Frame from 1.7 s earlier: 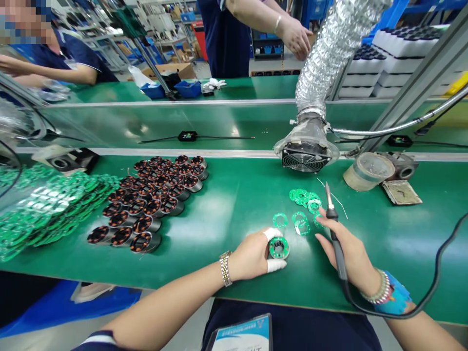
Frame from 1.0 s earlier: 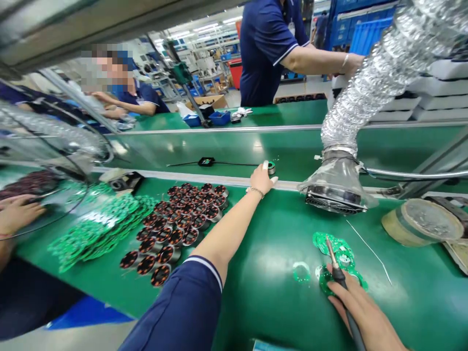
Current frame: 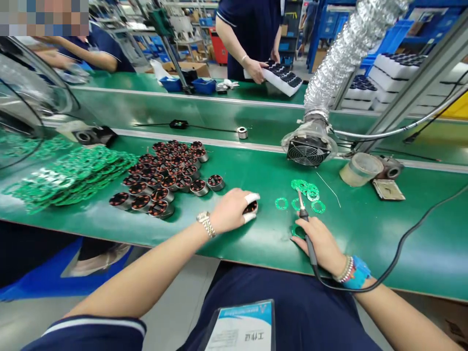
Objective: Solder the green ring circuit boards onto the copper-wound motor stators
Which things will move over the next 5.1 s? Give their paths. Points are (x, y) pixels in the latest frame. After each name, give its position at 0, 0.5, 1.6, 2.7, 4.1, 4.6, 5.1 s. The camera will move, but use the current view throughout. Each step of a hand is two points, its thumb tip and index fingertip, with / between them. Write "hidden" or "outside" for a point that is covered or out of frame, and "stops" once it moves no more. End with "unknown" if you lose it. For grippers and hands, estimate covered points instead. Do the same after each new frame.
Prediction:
soldering iron: (308, 237) (302, 239) (336, 245) (334, 244) (343, 227) (318, 230) (315, 226)
copper-wound motor stator: (249, 206) (255, 234) (269, 232) (272, 234) (270, 229) (274, 234) (274, 234)
left hand: (254, 213)/(259, 200) (260, 243)/(259, 223) (268, 242)/(275, 228) (269, 243)/(279, 228) (272, 244)/(279, 216) (278, 261)/(276, 218) (283, 247)/(275, 223)
right hand: (295, 237)/(295, 224) (291, 241)/(288, 228) (318, 240)/(312, 230) (313, 242)/(308, 237) (327, 227)/(322, 218) (302, 224)/(300, 215) (295, 236)/(300, 217)

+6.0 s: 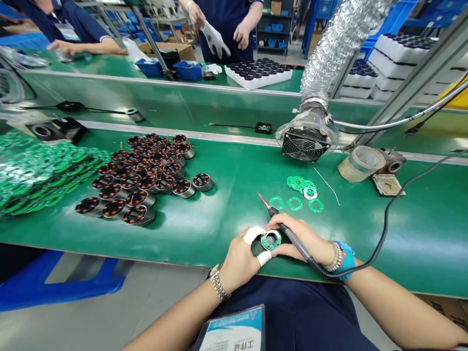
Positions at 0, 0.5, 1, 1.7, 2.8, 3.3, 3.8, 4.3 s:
soldering iron: (288, 233) (299, 228) (299, 230) (296, 232) (291, 248) (290, 250) (280, 256) (325, 262)
left hand: (273, 251)/(268, 235) (267, 252)/(270, 244) (264, 251)/(269, 244) (269, 253)/(272, 247) (255, 244)/(259, 248) (270, 248)/(265, 246) (268, 246)/(262, 247) (264, 248)/(260, 244)
right hand: (270, 255)/(269, 229) (286, 236)/(281, 218) (283, 238)/(283, 218) (284, 229)/(279, 216) (276, 253)/(269, 240) (277, 246)/(266, 241) (271, 249)/(260, 247) (302, 258)/(290, 252)

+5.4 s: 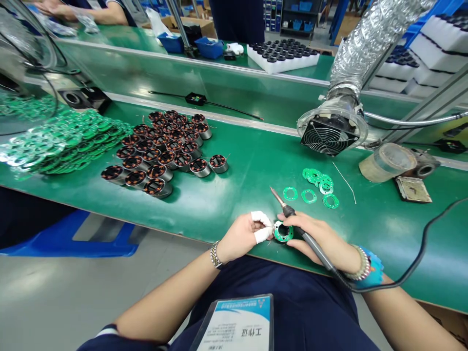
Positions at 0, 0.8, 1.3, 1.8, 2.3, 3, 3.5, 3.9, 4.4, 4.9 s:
soldering iron: (307, 239) (306, 250) (296, 256) (346, 270) (348, 274) (310, 244) (310, 247) (306, 251) (341, 270) (349, 272)
left hand: (277, 234)/(273, 231) (281, 243)/(277, 244) (281, 239)/(274, 238) (278, 240)/(273, 239) (277, 240)/(272, 239) (275, 250)/(274, 242) (283, 242)/(281, 243) (284, 242)/(280, 242) (279, 240)/(277, 242) (279, 241)/(276, 242)
right hand: (290, 241)/(282, 225) (291, 240)/(282, 235) (284, 241)/(274, 237) (322, 260)/(310, 251) (318, 262)/(305, 255) (290, 243)/(288, 226) (289, 244)/(290, 225) (291, 240)/(283, 237) (319, 260)/(312, 245) (323, 263)/(311, 255)

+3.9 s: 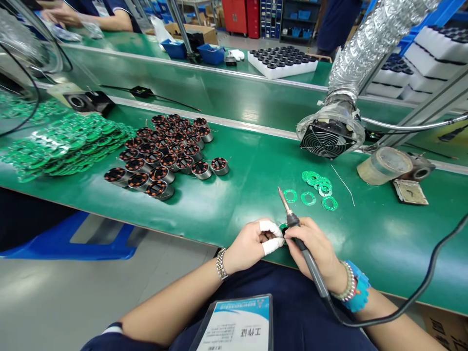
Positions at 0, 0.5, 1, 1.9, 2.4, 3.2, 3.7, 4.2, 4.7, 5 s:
soldering iron: (305, 252) (339, 269) (347, 272) (344, 260) (310, 237) stops
left hand: (284, 243)/(280, 243) (279, 241)/(277, 243) (279, 242)/(276, 243) (280, 243)/(276, 243) (279, 233)/(277, 232) (275, 237)/(275, 229) (276, 232)/(276, 243) (275, 232)/(273, 237) (287, 230)/(275, 236) (283, 228)/(276, 229)
right hand: (291, 241)/(283, 239) (318, 260)/(311, 246) (321, 263)/(310, 255) (320, 252)/(312, 240) (289, 237)/(290, 220) stops

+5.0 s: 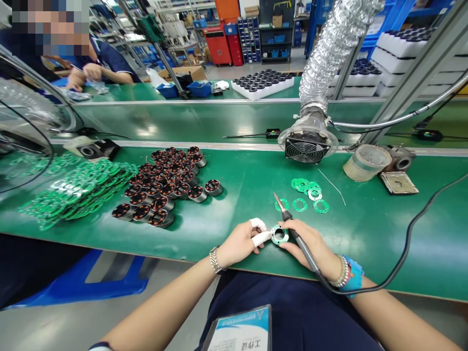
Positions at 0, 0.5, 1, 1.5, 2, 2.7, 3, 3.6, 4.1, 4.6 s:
left hand: (275, 236)/(270, 238) (269, 232)/(269, 240) (263, 232)/(266, 231) (270, 231)/(267, 237) (273, 228)/(268, 234) (273, 231)/(272, 234) (272, 233)/(273, 238) (267, 239)/(268, 240) (264, 237)/(270, 233) (272, 235)/(269, 243)

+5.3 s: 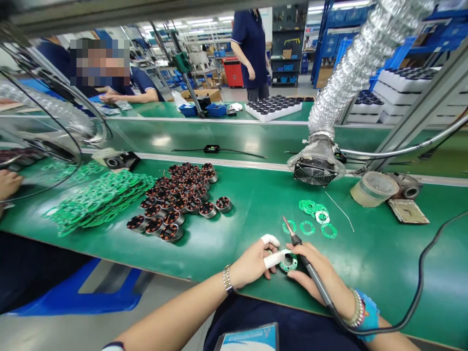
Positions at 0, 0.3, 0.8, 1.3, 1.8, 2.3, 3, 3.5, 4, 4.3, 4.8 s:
soldering iron: (309, 267) (363, 237) (384, 227) (342, 237) (345, 239) (325, 270) (308, 280) (347, 277) (345, 277) stops
copper-wound motor stator: (288, 262) (289, 242) (279, 146) (247, 167) stops
green ring circuit board: (288, 261) (289, 240) (280, 143) (247, 165) stops
copper-wound motor stator: (223, 205) (223, 205) (223, 205) (223, 205) (233, 212) (263, 258) (274, 276) (271, 260) stops
green ring circuit board: (329, 231) (329, 231) (329, 231) (331, 231) (329, 232) (307, 258) (295, 260) stops
left hand: (289, 259)/(282, 250) (288, 261)/(288, 242) (278, 155)/(271, 150) (235, 182)/(230, 170) (238, 220)/(240, 215) (260, 281)/(257, 235) (275, 282)/(280, 264) (274, 270)/(277, 250) stops
right hand: (293, 270)/(290, 252) (341, 229)/(344, 216) (368, 215)/(367, 212) (329, 236)/(327, 225) (331, 240)/(330, 225) (315, 266)/(307, 255) (297, 274)/(291, 270) (326, 270)/(317, 264) (321, 271)/(313, 268) stops

